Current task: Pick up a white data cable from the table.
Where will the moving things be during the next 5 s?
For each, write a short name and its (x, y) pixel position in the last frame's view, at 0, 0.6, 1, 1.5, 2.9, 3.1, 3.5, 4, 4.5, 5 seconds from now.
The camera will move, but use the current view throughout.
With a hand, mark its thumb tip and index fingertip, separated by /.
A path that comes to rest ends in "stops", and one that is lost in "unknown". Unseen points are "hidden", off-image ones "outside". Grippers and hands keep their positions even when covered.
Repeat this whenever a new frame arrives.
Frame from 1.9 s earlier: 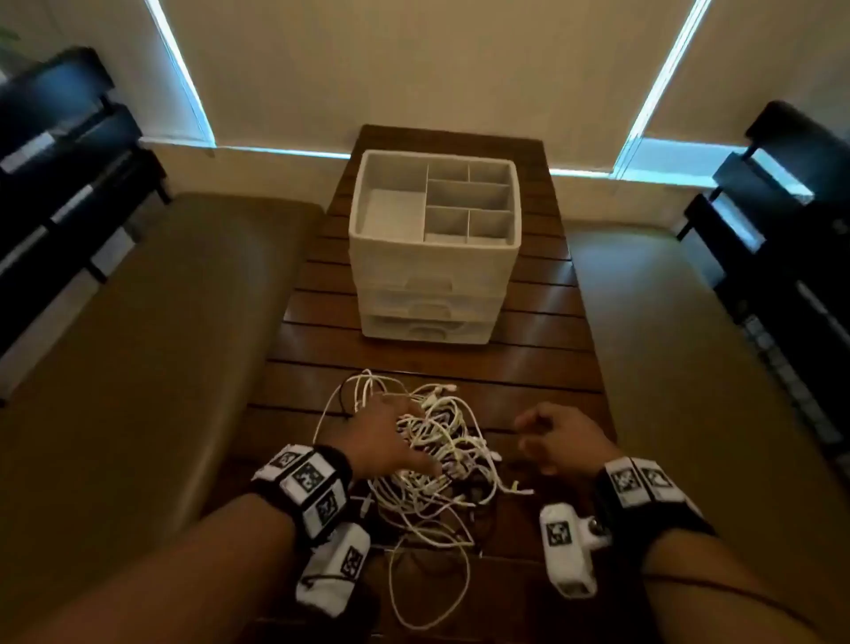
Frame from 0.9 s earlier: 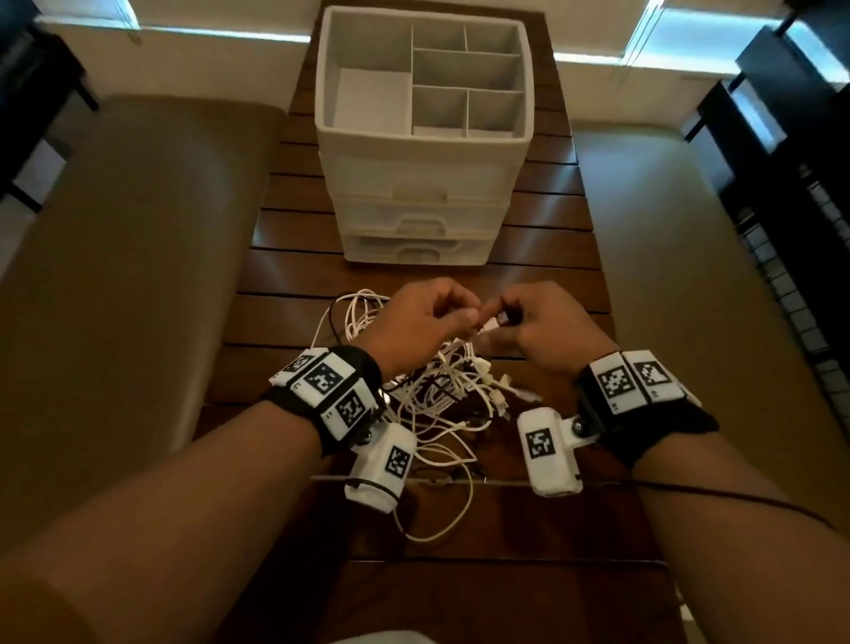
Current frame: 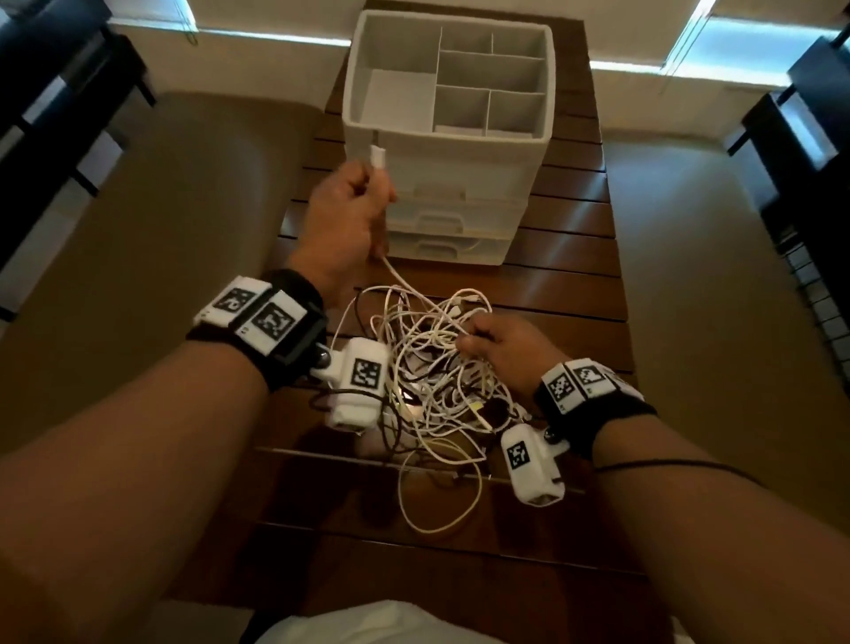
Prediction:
white data cables bunch: (381, 252) (419, 278) (414, 277) (435, 306) (427, 267) (417, 266) (354, 232) (401, 249) (416, 260) (312, 336)
tangled pile of cables: (436, 365) (426, 367) (435, 366) (446, 379) (443, 372) (437, 364) (444, 361) (442, 363) (433, 359) (443, 355)
left hand: (382, 175)/(389, 198) (425, 283)/(404, 302) (427, 269)/(418, 244) (453, 302)/(446, 274) (450, 258)/(441, 250) (439, 268)/(419, 288) (356, 192)/(356, 227) (421, 246)/(400, 286) (450, 263)/(412, 290) (348, 252)/(318, 276)
right hand: (459, 337)/(462, 349) (442, 324)/(444, 324) (429, 299)/(420, 294) (448, 319)/(442, 327) (440, 289)/(430, 282) (447, 300)/(450, 301) (481, 321)/(484, 333) (460, 297)/(467, 303) (437, 270)/(419, 270) (469, 285)/(472, 280)

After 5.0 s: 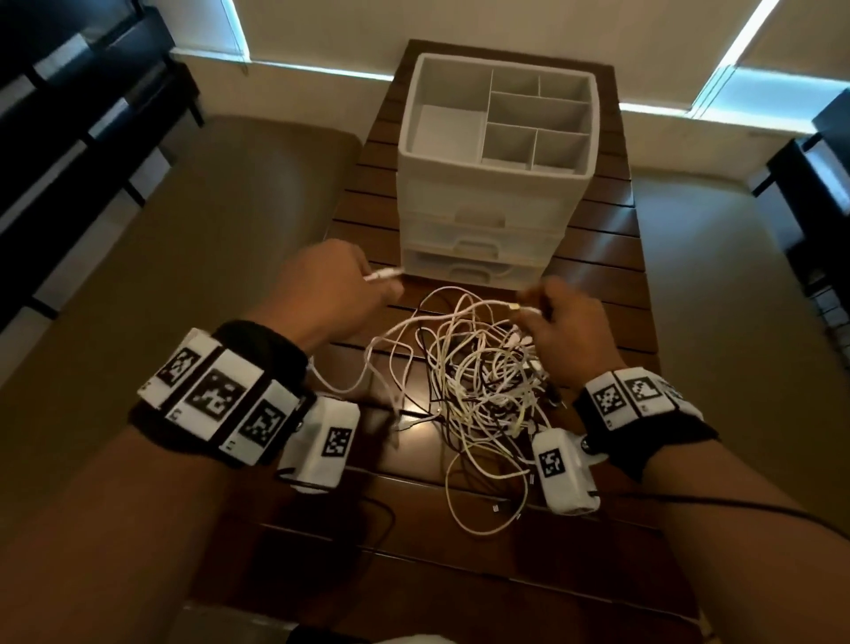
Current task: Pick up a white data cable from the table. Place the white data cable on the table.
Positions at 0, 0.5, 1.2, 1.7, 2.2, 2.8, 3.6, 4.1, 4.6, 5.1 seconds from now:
white data cables bunch: (365, 348) (305, 374) (342, 379) (350, 368) (434, 297) (467, 260) (419, 268) (347, 322) (406, 234) (417, 245)
tangled pile of cables: (485, 374) (481, 374) (481, 374) (481, 374) (481, 374) (481, 374) (478, 386) (486, 319) (488, 359) (495, 366)
left hand: (404, 271)/(375, 292) (324, 250)/(299, 261) (432, 349)/(434, 373) (448, 334)/(451, 354) (449, 300)/(452, 324) (472, 260)/(478, 293) (447, 280)/(436, 300) (375, 216)/(381, 242) (413, 227)/(410, 223) (441, 246)/(436, 264)
right hand: (511, 308)/(513, 304) (442, 386)/(432, 358) (544, 343)/(545, 337) (497, 339)/(514, 353) (498, 319)/(509, 316) (478, 326)/(479, 331) (482, 354)/(493, 350) (488, 334)/(506, 317) (491, 295)/(492, 310) (509, 336)/(514, 351)

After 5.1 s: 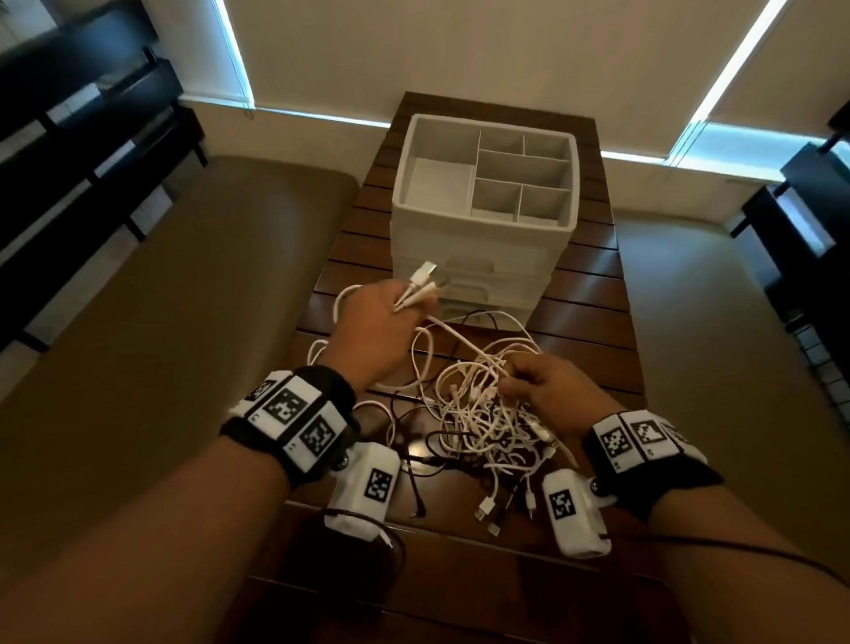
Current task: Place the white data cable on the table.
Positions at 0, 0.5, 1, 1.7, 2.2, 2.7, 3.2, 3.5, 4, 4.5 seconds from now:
white data cables bunch: (409, 295) (356, 308) (438, 316) (446, 349) (419, 317) (321, 340) (228, 372) (249, 419) (329, 443) (357, 441)
tangled pile of cables: (485, 412) (478, 410) (464, 422) (464, 420) (463, 414) (475, 409) (483, 381) stops
left hand: (432, 296)/(427, 313) (381, 288)/(365, 322) (459, 329)/(459, 337) (473, 367)/(457, 374) (436, 325)/(432, 344) (357, 182)/(334, 220) (320, 162)/(296, 227) (336, 291)/(320, 328) (380, 351)/(376, 378) (414, 347)/(411, 371)
right hand: (498, 381)/(503, 397) (488, 409)/(499, 427) (454, 387)/(456, 398) (459, 367)/(455, 354) (464, 368)/(468, 379) (482, 331)/(490, 332) (378, 469)/(359, 457) (442, 427)/(429, 413) (436, 420)/(431, 415) (444, 444)/(442, 438)

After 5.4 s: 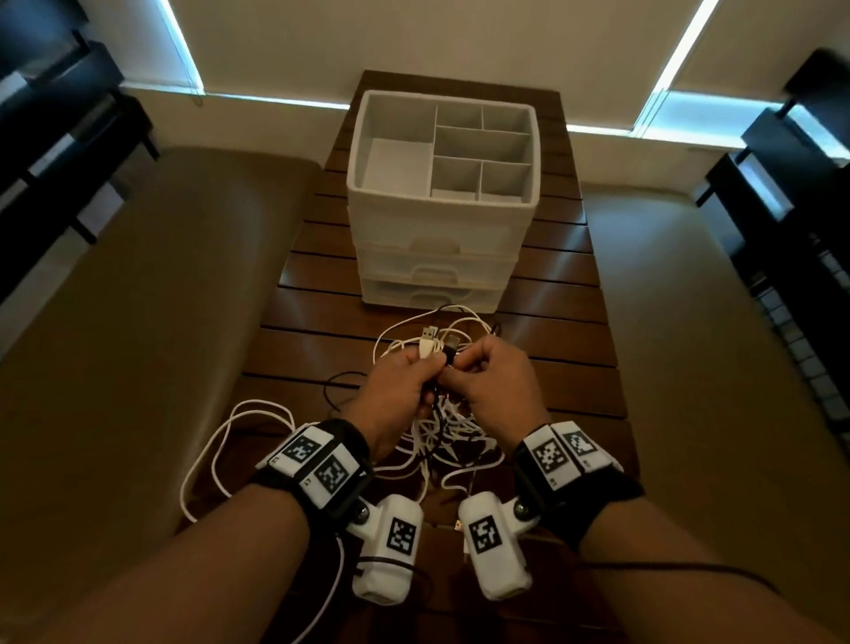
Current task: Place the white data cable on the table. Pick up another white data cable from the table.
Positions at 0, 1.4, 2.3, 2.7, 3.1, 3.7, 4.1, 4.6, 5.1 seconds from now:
white data cables bunch: (425, 353) (331, 409) (281, 373) (266, 412) (321, 437) (313, 465) (341, 459) (388, 360) (316, 422)
tangled pile of cables: (441, 412) (434, 394) (434, 391) (424, 386) (424, 386) (424, 386) (424, 386) (424, 386) (429, 409)
left hand: (439, 354)/(454, 366) (399, 308)/(382, 324) (303, 218)/(304, 271) (346, 311)/(312, 344) (375, 384)/(356, 414) (392, 407)/(380, 430) (410, 362)/(413, 385) (413, 350)/(424, 374) (388, 326)/(366, 357)
right hand: (437, 371)/(456, 362) (447, 340)/(444, 354) (455, 412)/(477, 431) (450, 394)/(455, 401) (464, 377)/(463, 385) (432, 496)/(425, 492) (419, 393)/(426, 402) (399, 404)/(411, 404) (437, 393)/(445, 398)

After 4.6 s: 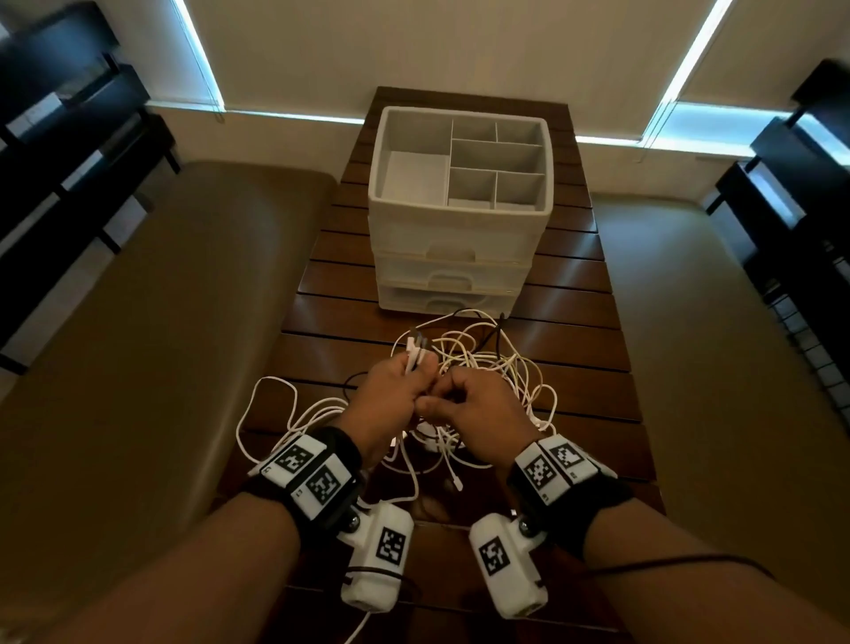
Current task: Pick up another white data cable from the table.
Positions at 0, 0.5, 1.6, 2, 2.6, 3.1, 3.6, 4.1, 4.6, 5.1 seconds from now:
white data cables bunch: (409, 361) (343, 419) (357, 432) (347, 427) (335, 399) (338, 392) (332, 397) (344, 400) (342, 402) (323, 380)
tangled pile of cables: (478, 372) (457, 399) (454, 447) (450, 427) (452, 410) (451, 401) (462, 404) (450, 401) (453, 394) (456, 393)
left hand: (433, 351)/(444, 374) (410, 327)/(390, 357) (435, 366)/(421, 375) (382, 328)/(378, 333) (372, 313)/(361, 321) (410, 306)/(390, 322) (378, 297)/(372, 294) (396, 303)/(382, 311) (420, 327)/(412, 335) (403, 313)/(382, 318)
right hand: (419, 404)/(431, 404) (455, 394)/(463, 399) (434, 364)/(422, 368) (454, 370)/(460, 384) (472, 359)/(478, 382) (469, 377)/(472, 382) (463, 323)/(463, 334) (460, 362)/(469, 372) (454, 335)/(454, 349) (448, 332)/(462, 368)

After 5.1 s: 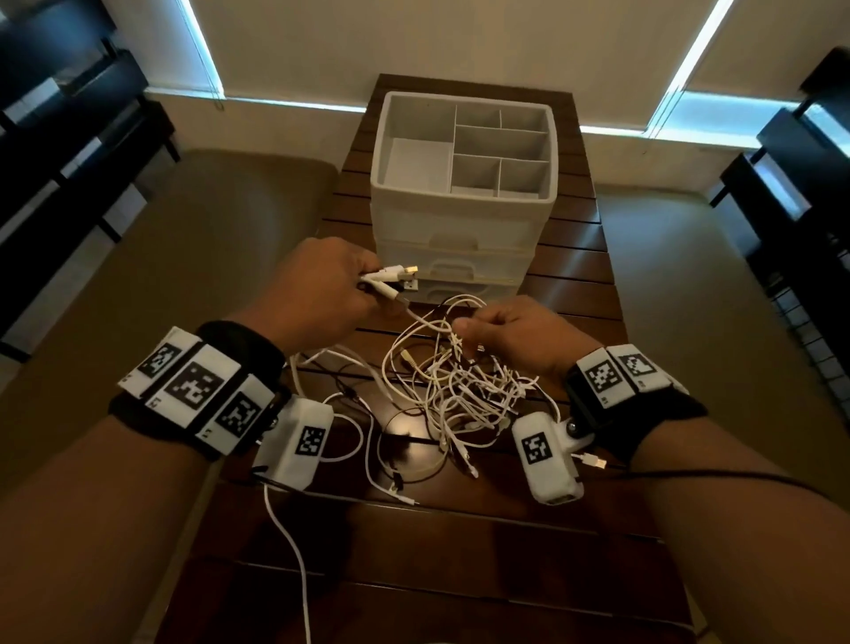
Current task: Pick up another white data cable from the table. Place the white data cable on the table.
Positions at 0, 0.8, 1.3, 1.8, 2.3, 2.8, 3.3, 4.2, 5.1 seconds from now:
white data cables bunch: (325, 365) (314, 440) (349, 437) (368, 447) (373, 453) (380, 449) (397, 433) (344, 417) (369, 422)
tangled pile of cables: (458, 378) (463, 375) (463, 375) (463, 375) (463, 375) (463, 375) (463, 375) (434, 400) (449, 408)
left hand: (406, 299)/(385, 303) (316, 440)/(324, 428) (395, 383)/(386, 395) (426, 382)/(418, 402) (422, 367)/(418, 385) (434, 357)/(424, 377) (447, 351)/(457, 354) (416, 333)/(407, 349) (446, 339)/(436, 353)
right hand: (450, 319)/(464, 355) (512, 361)/(516, 374) (528, 430)/(531, 440) (490, 443)/(494, 451) (502, 436)/(501, 436) (472, 389)/(481, 391) (435, 371)/(458, 359) (453, 381)/(461, 393) (437, 339)/(427, 340)

